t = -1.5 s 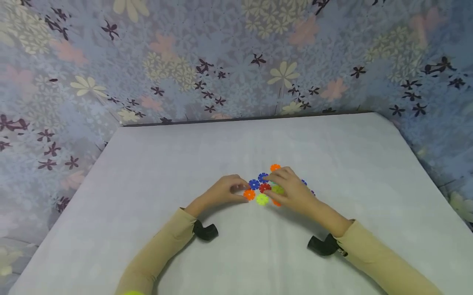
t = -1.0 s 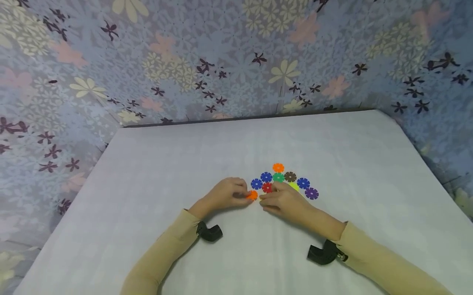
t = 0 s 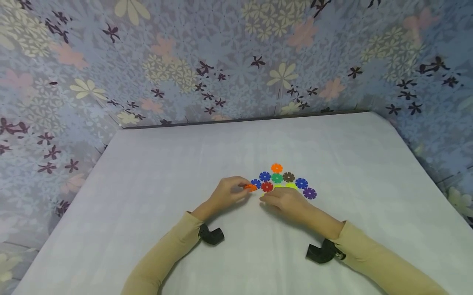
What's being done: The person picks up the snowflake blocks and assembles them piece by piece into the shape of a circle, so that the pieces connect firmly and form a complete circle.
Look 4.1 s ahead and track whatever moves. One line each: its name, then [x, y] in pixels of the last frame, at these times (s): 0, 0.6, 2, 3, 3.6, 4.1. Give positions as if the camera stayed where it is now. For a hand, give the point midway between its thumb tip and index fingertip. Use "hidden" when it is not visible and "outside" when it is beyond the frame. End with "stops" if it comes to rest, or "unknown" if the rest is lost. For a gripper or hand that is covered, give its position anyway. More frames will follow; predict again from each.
orange snowflake block: [251, 188] [253, 187] [256, 181] [251, 175] [253, 175] [257, 176]
yellow-green snowflake block: hidden [265, 189] [265, 183] [261, 175] [262, 176] [266, 178]
orange snowflake block: [281, 199] [281, 199] [281, 199] [281, 199] [273, 174] [276, 174]
left hand: [256, 188] [258, 187] [264, 183] [260, 177] [261, 178] [264, 179]
right hand: [270, 200] [274, 185] [271, 178] [280, 196] [280, 177] [280, 176]

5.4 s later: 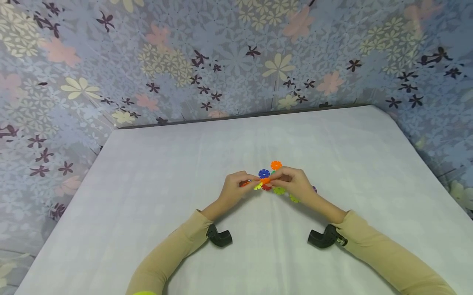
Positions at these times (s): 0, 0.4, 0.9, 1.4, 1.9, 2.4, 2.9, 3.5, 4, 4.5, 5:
yellow-green snowflake block: [258, 186] [253, 180] [252, 179] [255, 182] [254, 183] [251, 180] [248, 179] [250, 183] stops
orange snowflake block: [265, 180] [260, 174] [257, 171] [260, 174] [260, 175] [257, 172] [253, 170] [253, 174] stops
yellow-green snowflake block: [279, 190] [279, 190] [275, 185] [271, 176] [268, 177] [265, 172] stops
left hand: [265, 181] [261, 178] [258, 175] [261, 178] [262, 177] [259, 174] stops
right hand: [275, 181] [281, 177] [278, 186] [277, 178] [276, 178] [273, 173] [270, 190] [272, 189] stops

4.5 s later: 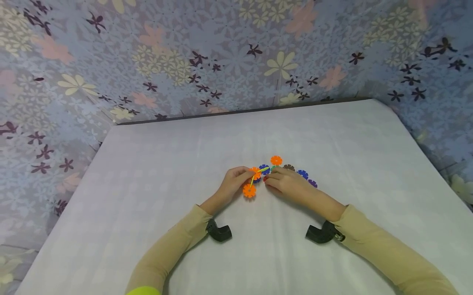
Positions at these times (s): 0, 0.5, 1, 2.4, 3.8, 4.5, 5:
orange snowflake block: [249, 191] [249, 191] [250, 191] [247, 193] [239, 199] stops
yellow-green snowflake block: [252, 182] [252, 181] [252, 181] [252, 184] [240, 190] stops
orange snowflake block: [256, 174] [256, 173] [255, 174] [257, 177] [242, 182] stops
yellow-green snowflake block: [264, 170] [264, 170] [264, 170] [266, 175] [247, 175] stops
red snowflake block: [266, 179] [266, 179] [271, 182] [275, 174] [253, 168] stops
blue snowflake block: [257, 180] [257, 180] [257, 180] [257, 180] [257, 180] [259, 178] [268, 169]
right hand: [273, 184] [273, 185] [272, 183] [278, 171] [264, 169] [265, 177] [271, 171]

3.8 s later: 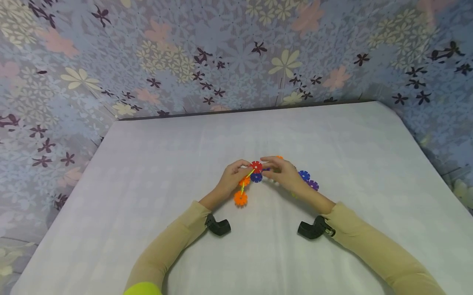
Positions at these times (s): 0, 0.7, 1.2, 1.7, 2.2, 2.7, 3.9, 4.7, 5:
orange snowflake block: [241, 198] [240, 199] [241, 201] [246, 202] [243, 204] [244, 207] [255, 210] [249, 211] [247, 211]
yellow-green snowflake block: [242, 189] [240, 190] [241, 192] [245, 192] [244, 194] [244, 196] [251, 201] [246, 201] [244, 202]
orange snowflake block: [245, 181] [242, 181] [244, 184] [246, 184] [245, 185] [246, 187] [248, 193] [244, 192] [242, 193]
yellow-green snowflake block: [250, 174] [247, 174] [249, 176] [250, 175] [250, 177] [252, 179] [251, 183] stops
red snowflake block: [256, 167] [254, 168] [255, 170] [257, 169] [257, 171] [258, 173] [255, 176] stops
blue snowflake block: [256, 177] [262, 177] [271, 169] [271, 167] [268, 171] [267, 172] [261, 171] [261, 174] [261, 175]
right hand: [267, 168] [268, 176] [273, 171] [274, 169] [274, 174] stops

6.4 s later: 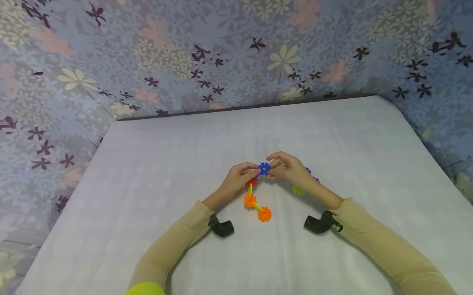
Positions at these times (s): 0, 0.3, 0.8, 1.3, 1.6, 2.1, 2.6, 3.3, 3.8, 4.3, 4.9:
orange snowflake block: [265, 214] [259, 214] [264, 208] [261, 213] [260, 214] [257, 225] stops
yellow-green snowflake block: [257, 207] [252, 208] [256, 203] [254, 206] [253, 208] [253, 215] stops
blue snowflake block: [264, 169] [262, 169] [258, 162] [260, 167] [260, 168] [263, 179] [263, 169] stops
green snowflake block: hidden [277, 168] [278, 164] [272, 166] [271, 168] [261, 176] [274, 166] [272, 167] [272, 166] [272, 171] [269, 169]
right hand: [274, 164] [280, 164] [280, 165] [279, 171] [278, 171] [269, 175] [280, 169] [279, 171] [278, 170] [276, 174] [273, 172]

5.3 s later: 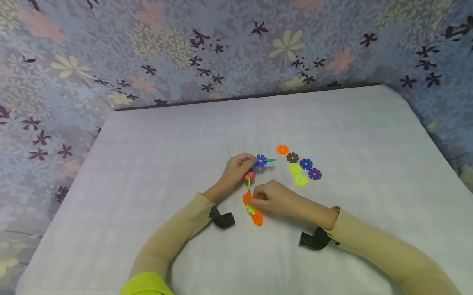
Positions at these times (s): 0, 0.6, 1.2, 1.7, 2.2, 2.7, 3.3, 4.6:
orange snowflake block: [257, 218] [261, 209] [264, 208] [266, 206] [267, 200] [258, 205] [252, 212] [269, 204]
yellow-green snowflake block: [251, 210] [256, 200] [257, 199] [258, 198] [259, 193] [253, 194] [250, 200] [264, 192]
orange snowflake block: [248, 198] [249, 192] [249, 193] [250, 193] [250, 188] [249, 186] [248, 191] [259, 183]
yellow-green snowflake block: [248, 185] [247, 180] [247, 180] [247, 181] [245, 179] [246, 176] [246, 180] [254, 166]
red snowflake block: [249, 175] [247, 171] [247, 171] [249, 172] [247, 170] [244, 168] [248, 172] [251, 154]
blue snowflake block: [253, 167] [250, 163] [250, 163] [251, 164] [248, 163] [249, 163] [251, 164] [257, 148]
blue snowflake block: [260, 161] [255, 154] [255, 155] [256, 156] [252, 155] [245, 151] [256, 156] [263, 140]
green snowflake block: [271, 160] [264, 152] [264, 152] [266, 154] [262, 151] [253, 146] [267, 154] [274, 139]
left hand: [262, 160] [257, 156] [257, 156] [257, 157] [254, 157] [248, 155] [258, 157] unknown
right hand: [260, 201] [260, 195] [261, 194] [261, 191] [261, 188] [260, 189] [258, 194] [266, 186]

